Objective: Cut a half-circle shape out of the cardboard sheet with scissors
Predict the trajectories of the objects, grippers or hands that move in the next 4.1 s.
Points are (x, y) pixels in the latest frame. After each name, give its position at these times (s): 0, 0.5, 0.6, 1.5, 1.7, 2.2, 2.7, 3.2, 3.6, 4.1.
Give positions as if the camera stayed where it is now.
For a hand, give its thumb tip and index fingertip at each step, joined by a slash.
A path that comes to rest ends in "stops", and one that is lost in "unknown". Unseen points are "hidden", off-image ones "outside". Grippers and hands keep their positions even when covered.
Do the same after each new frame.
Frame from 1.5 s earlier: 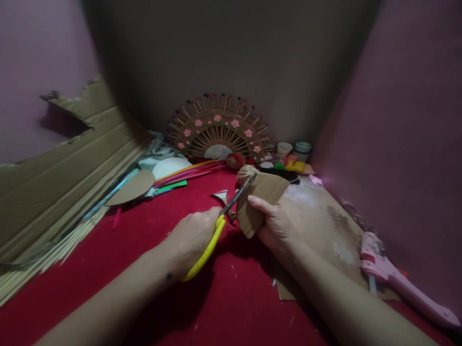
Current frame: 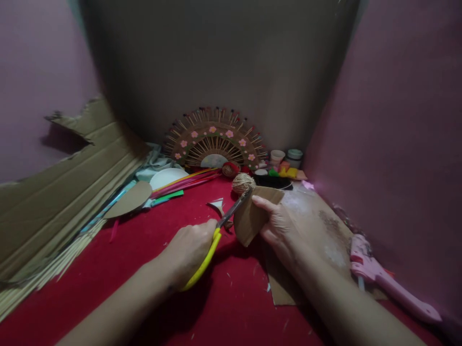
half-circle cardboard piece: (255, 211) (253, 215) (253, 215) (253, 216) (251, 218) (251, 220) (249, 222) (249, 223) (250, 222) (247, 227)
left hand: (209, 242)/(214, 240) (216, 239)/(222, 231) (213, 239)/(218, 233) (212, 245)/(215, 240) (214, 241)/(218, 236) (210, 240)/(213, 239) (214, 233)/(217, 232) (211, 237)/(214, 235) (211, 238)/(211, 238) (216, 235)/(217, 234)
right hand: (254, 197)/(256, 192) (250, 202)/(251, 194) (250, 202)/(252, 194) (249, 203)/(251, 195) (247, 206)/(250, 196) (247, 206)/(249, 197) (245, 210)/(246, 194) (243, 211)/(245, 199) (244, 212)/(245, 202) (240, 217)/(241, 204)

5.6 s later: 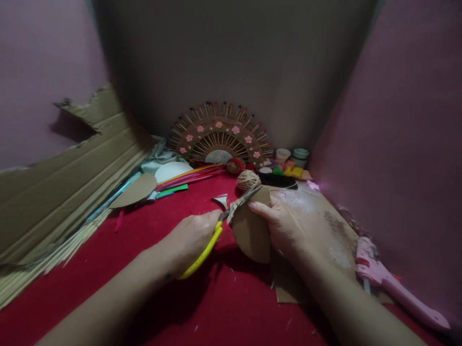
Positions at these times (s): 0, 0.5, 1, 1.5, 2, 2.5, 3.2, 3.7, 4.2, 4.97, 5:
half-circle cardboard piece: (251, 226) (251, 226) (251, 228) (251, 229) (251, 230) (251, 232) (251, 234) (254, 232) (254, 235) stops
right hand: (250, 204)/(250, 202) (249, 205)/(247, 202) (247, 208)/(247, 205) (246, 211)/(244, 205) (245, 211)/(243, 208) (244, 217)/(244, 213) (241, 217)/(242, 213) (250, 206)/(250, 213) (246, 213)/(239, 216) stops

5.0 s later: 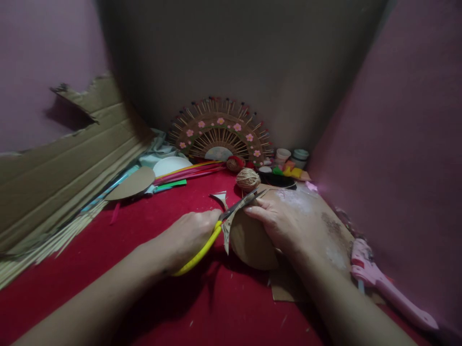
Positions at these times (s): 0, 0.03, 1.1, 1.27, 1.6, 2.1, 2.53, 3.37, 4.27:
yellow-handled scissors: (218, 226) (218, 226) (213, 209) (214, 209) (213, 208) (209, 208) (191, 196) (191, 191) (222, 223)
half-circle cardboard piece: (253, 235) (253, 235) (254, 200) (254, 196) (252, 197) (258, 193) (248, 202) (243, 227) (266, 216)
left hand: (220, 235)/(219, 235) (219, 235)/(218, 236) (221, 215)/(219, 224) (221, 215)/(222, 223) (218, 210)/(220, 222) (224, 209)/(220, 222) (220, 194)/(211, 187) (214, 202)/(217, 191) (224, 222)/(231, 214)

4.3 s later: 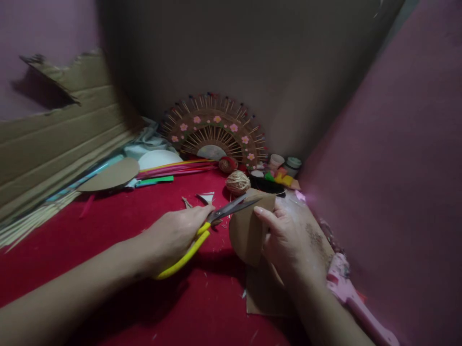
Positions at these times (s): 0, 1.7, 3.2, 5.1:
yellow-handled scissors: (205, 228) (199, 218) (205, 236) (208, 217)
half-circle cardboard piece: (250, 226) (248, 231) (245, 236) (253, 203)
left hand: (207, 227)/(216, 218) (200, 223)/(211, 201) (202, 236)/(202, 239) (208, 221)/(212, 213)
right hand: (257, 209)/(257, 199) (254, 212)/(252, 206) (249, 218)/(245, 205) (252, 211)/(256, 196)

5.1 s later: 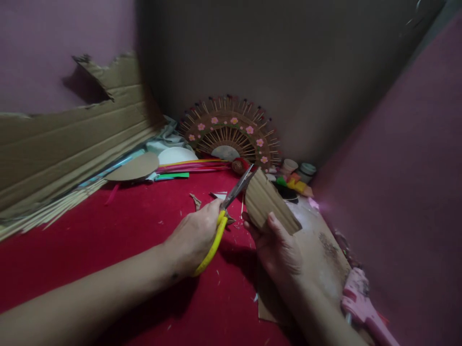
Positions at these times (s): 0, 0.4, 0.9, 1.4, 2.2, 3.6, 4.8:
yellow-handled scissors: (222, 215) (223, 217) (221, 217) (221, 216) (222, 216) (217, 214) (205, 201)
half-circle cardboard piece: (269, 205) (265, 206) (263, 206) (263, 206) (264, 207) (262, 207) (248, 215)
left hand: (221, 219)/(225, 211) (219, 219)/(224, 210) (212, 228)/(218, 221) (215, 222)/(217, 219) (212, 226)/(217, 218) (210, 221)/(212, 217) (229, 209)/(223, 220)
right hand: (267, 213)/(271, 198) (262, 214)/(265, 199) (261, 216)/(266, 199) (261, 216)/(264, 200) (260, 216)/(263, 201) (260, 219)/(272, 196) (256, 230)/(247, 209)

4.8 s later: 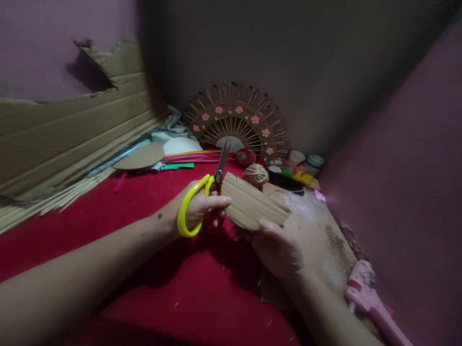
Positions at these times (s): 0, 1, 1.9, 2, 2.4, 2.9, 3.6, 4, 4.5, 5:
yellow-handled scissors: (209, 189) (226, 215) (226, 219) (226, 219) (225, 219) (223, 220) (222, 219) (219, 216) (222, 217) (223, 217)
half-circle cardboard piece: (253, 204) (273, 208) (272, 211) (272, 211) (271, 212) (271, 212) (271, 214) (271, 215) (270, 216) (268, 218)
left hand: (234, 198)/(227, 208) (224, 216)/(233, 200) (225, 216)/(230, 204) (226, 217)/(231, 205) (224, 218)/(228, 208) (225, 219)/(224, 219) (223, 221)/(218, 225) (219, 218)/(218, 219) (227, 217)/(229, 218) (226, 217)/(229, 218)
right hand: (260, 218)/(252, 197) (273, 204)/(275, 194) (271, 206)/(272, 192) (271, 207)/(272, 192) (270, 207)/(271, 193) (269, 209)/(271, 194) (268, 211)/(270, 193) (270, 213)/(273, 192) (268, 216)/(274, 193) (265, 217)/(270, 193)

